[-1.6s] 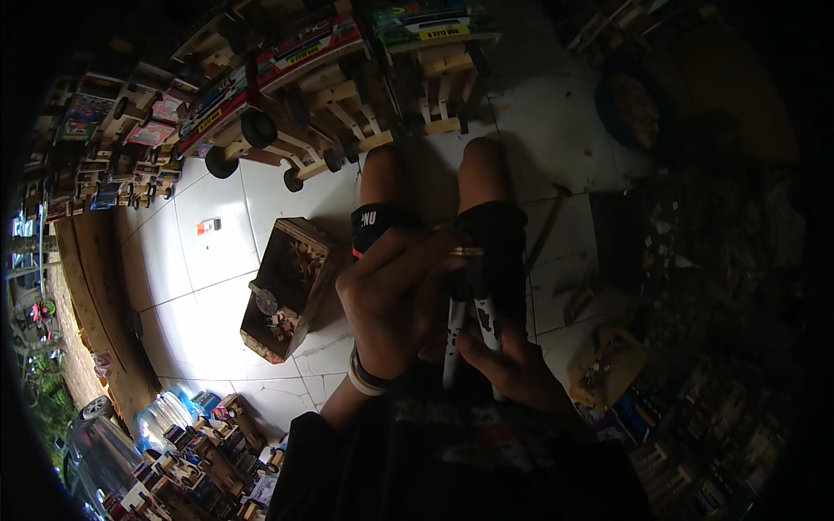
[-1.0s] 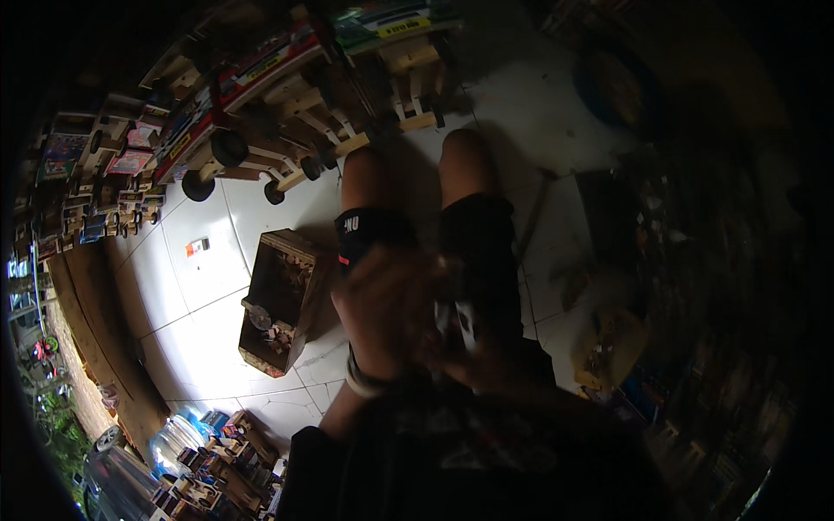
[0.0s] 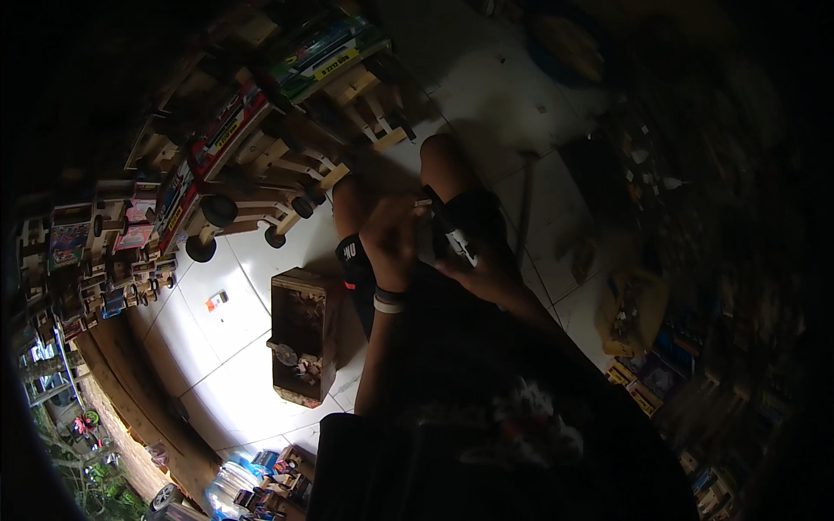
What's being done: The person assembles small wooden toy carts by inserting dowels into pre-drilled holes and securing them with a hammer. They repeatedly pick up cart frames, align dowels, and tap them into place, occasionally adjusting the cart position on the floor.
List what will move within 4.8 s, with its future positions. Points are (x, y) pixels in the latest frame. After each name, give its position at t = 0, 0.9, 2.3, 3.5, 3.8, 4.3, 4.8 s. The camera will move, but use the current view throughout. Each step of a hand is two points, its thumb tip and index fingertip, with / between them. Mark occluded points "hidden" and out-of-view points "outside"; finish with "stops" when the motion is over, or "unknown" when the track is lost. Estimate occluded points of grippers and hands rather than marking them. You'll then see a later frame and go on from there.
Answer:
wooden-handled hammer: (525, 208) (525, 208) (525, 208) (525, 208) (507, 210) (384, 227) (312, 77)
small wooden block: (424, 203) (391, 216) (391, 222) hidden hidden hidden hidden
left hand: (412, 213)/(414, 201) (384, 219)/(386, 208) (383, 228)/(383, 219) (190, 190)/(179, 170) (196, 148)/(190, 136) (204, 147)/(204, 137) (205, 139)/(208, 134)
right hand: (438, 258)/(451, 242) (456, 268)/(458, 267) (475, 264)/(476, 228) (512, 218)/(539, 206) (533, 226)/(541, 219) (549, 171)/(551, 166) (385, 143)/(376, 90)

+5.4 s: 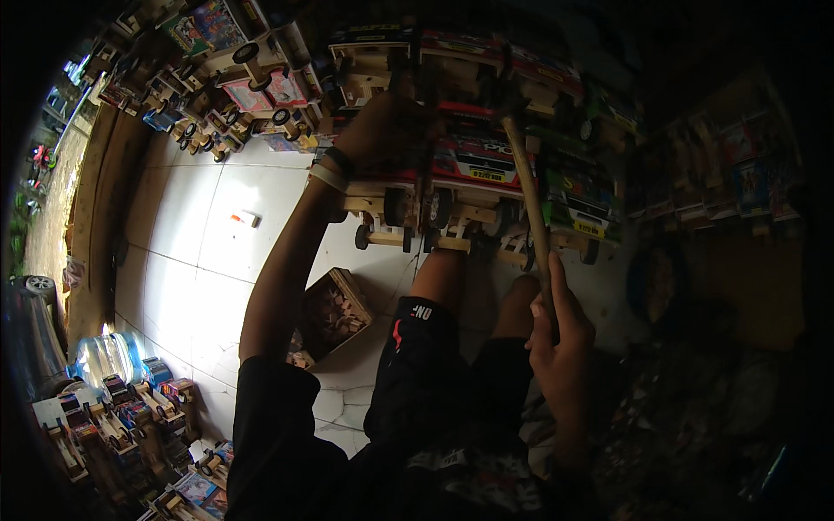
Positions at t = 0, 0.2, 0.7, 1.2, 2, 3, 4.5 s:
wooden-handled hammer: (534, 212) (506, 212) (526, 196) (513, 204) (518, 204) (574, 168) (571, 390)
left hand: (440, 132)/(441, 125) (435, 135)/(438, 125) (438, 131)/(438, 119) (436, 125)/(439, 116) (435, 127)/(437, 114) (441, 129)/(441, 120) (354, 302)/(351, 298)
right hand: (539, 304)/(550, 254) (532, 304)/(536, 256) (533, 301)/(541, 251) (528, 296)/(535, 244) (537, 293)/(539, 239) (557, 284)/(573, 224) (541, 410)/(560, 381)

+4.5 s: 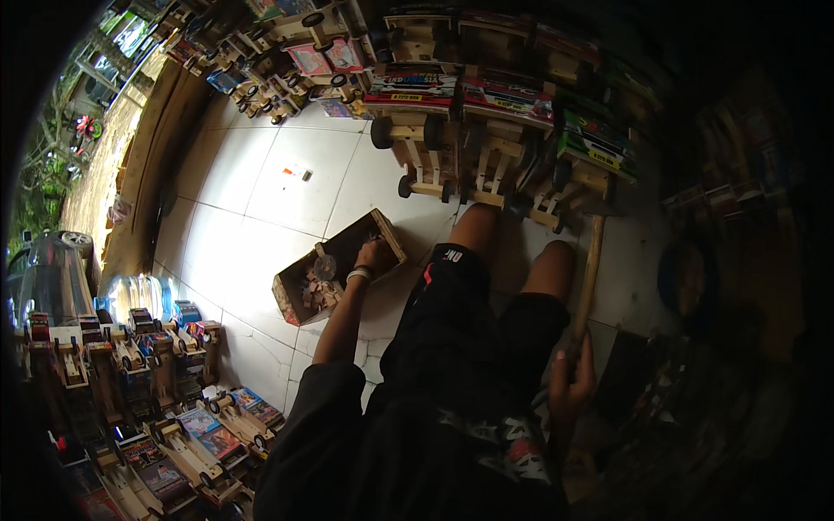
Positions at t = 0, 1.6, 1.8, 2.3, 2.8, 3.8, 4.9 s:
wooden-handled hammer: (589, 280) (578, 236) (532, 230) (597, 232) (608, 249) (598, 208) (604, 178)
small wooden block: hidden (504, 287) (520, 301) hidden hidden hidden hidden
left hand: (391, 252)/(389, 249) (507, 275)/(516, 267) (513, 277)/(527, 277) (540, 153)/(548, 144) (558, 101)/(559, 103) (560, 110)/(569, 109) (559, 107)/(568, 106)
right hand: (564, 355)/(585, 328) (537, 294)/(533, 299) (540, 304)/(541, 305) (570, 301)/(570, 295) (574, 316)/(577, 297) (582, 272)/(601, 247) (599, 253)/(618, 215)

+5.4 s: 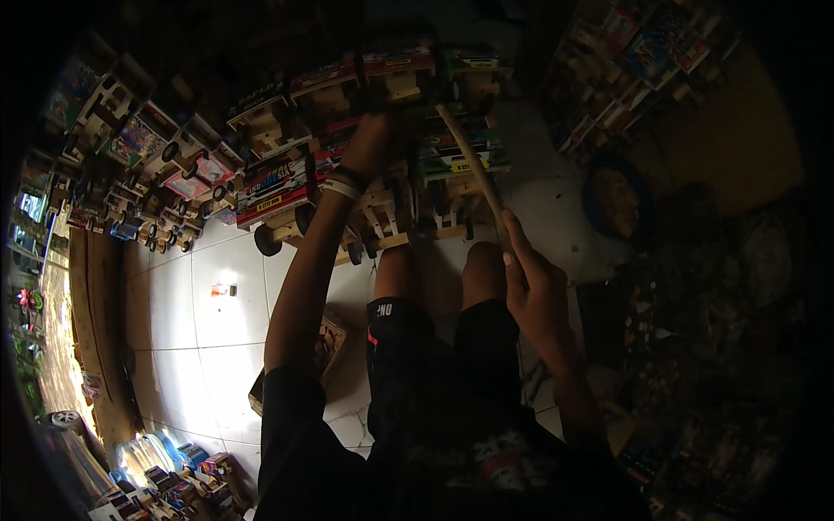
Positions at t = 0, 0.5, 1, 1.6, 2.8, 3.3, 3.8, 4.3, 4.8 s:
wooden-handled hammer: (480, 176) (475, 182) (528, 199) (546, 217) (535, 179) (538, 171) (502, 86) (487, 81) (485, 80)
left hand: (412, 138)/(422, 127) (413, 136)/(419, 128) (394, 127)/(405, 108) (413, 84)/(417, 77) (443, 55)/(442, 50) (441, 56)/(443, 50) stops
right hand: (509, 257)/(509, 215) (510, 253)/(505, 208) (534, 274)/(543, 230) (547, 284)/(559, 248) (539, 230)/(549, 206) (544, 220)/(551, 197) (524, 140)/(525, 104) (511, 131)/(509, 94) (511, 129)/(509, 94)

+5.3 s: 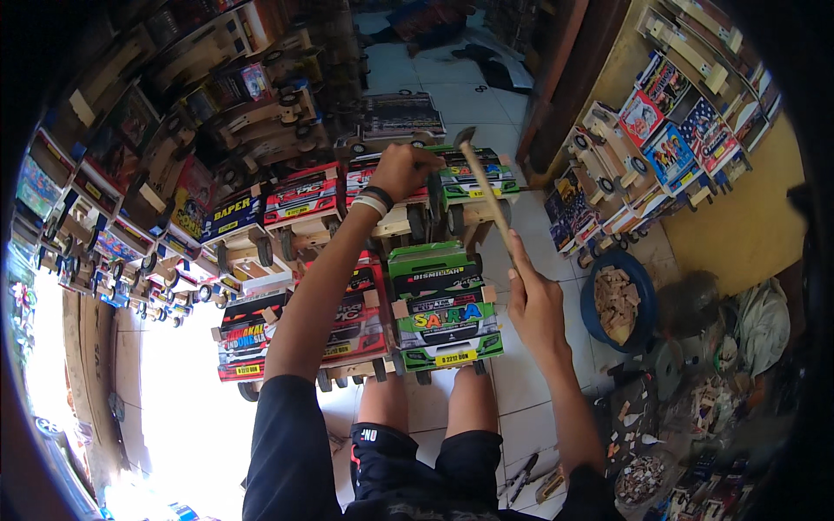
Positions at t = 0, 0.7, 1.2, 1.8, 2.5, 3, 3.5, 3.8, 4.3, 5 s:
wooden-handled hammer: (491, 199) (604, 329) (586, 390) (573, 398) (561, 399) (565, 396) (497, 227) (465, 205) (439, 201) (423, 198)
small wooden block: hidden hidden hidden hidden (283, 440) (241, 362) (281, 272) (308, 223) (350, 160) (352, 162)
left hand: (435, 167)/(442, 161) (214, 313)/(208, 300) (320, 438)/(317, 438) (318, 431)/(315, 431) (284, 439)/(285, 432) (241, 366)/(240, 347) (335, 148)/(342, 145) (346, 161)/(356, 159) stops
right hand: (512, 275)/(515, 231) (586, 373)/(602, 348) (572, 422)/(584, 403) (560, 430)/(575, 407) (547, 439)/(565, 413) (555, 424)/(576, 393) (517, 332)/(533, 280) (507, 292)/(509, 247) (487, 265)/(478, 223) (477, 255)/(463, 212)

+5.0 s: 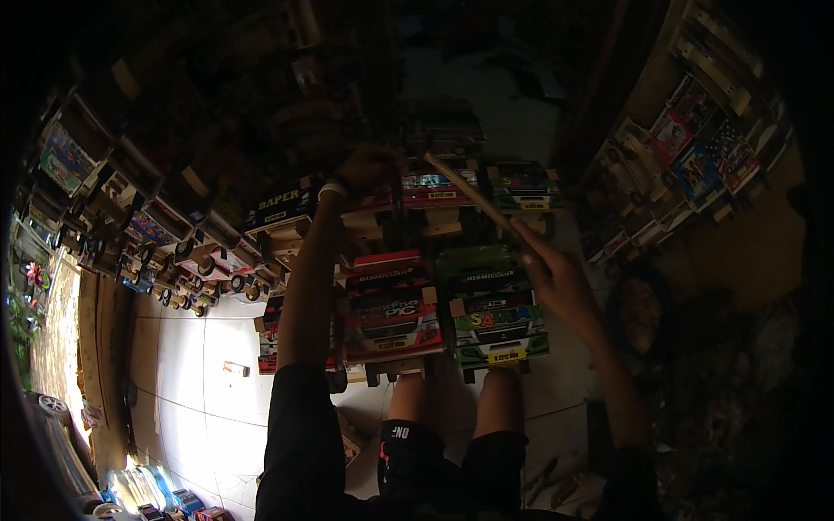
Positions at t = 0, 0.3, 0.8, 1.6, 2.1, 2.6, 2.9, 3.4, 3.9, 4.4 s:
wooden-handled hammer: (480, 202) (475, 204) (471, 196) (476, 190) (471, 202) (513, 167) (639, 245) (661, 326) (624, 313) (527, 206)
left hand: (400, 164)/(405, 164) (399, 164)/(405, 164) (399, 165)/(405, 165) (400, 166)/(405, 166) (400, 166)/(405, 162) (402, 160)/(399, 144) (258, 298)/(253, 282) (345, 433)/(341, 435) (315, 433)/(309, 432) (280, 213)/(276, 197)
right hand: (527, 259)/(517, 218) (524, 258)/(512, 218) (522, 257)/(510, 215) (531, 249)/(509, 204) (528, 244)/(510, 204) (562, 225)/(551, 191) (646, 317)/(657, 278) (648, 385)/(662, 355) (620, 384)/(640, 348) (568, 298)/(571, 255)

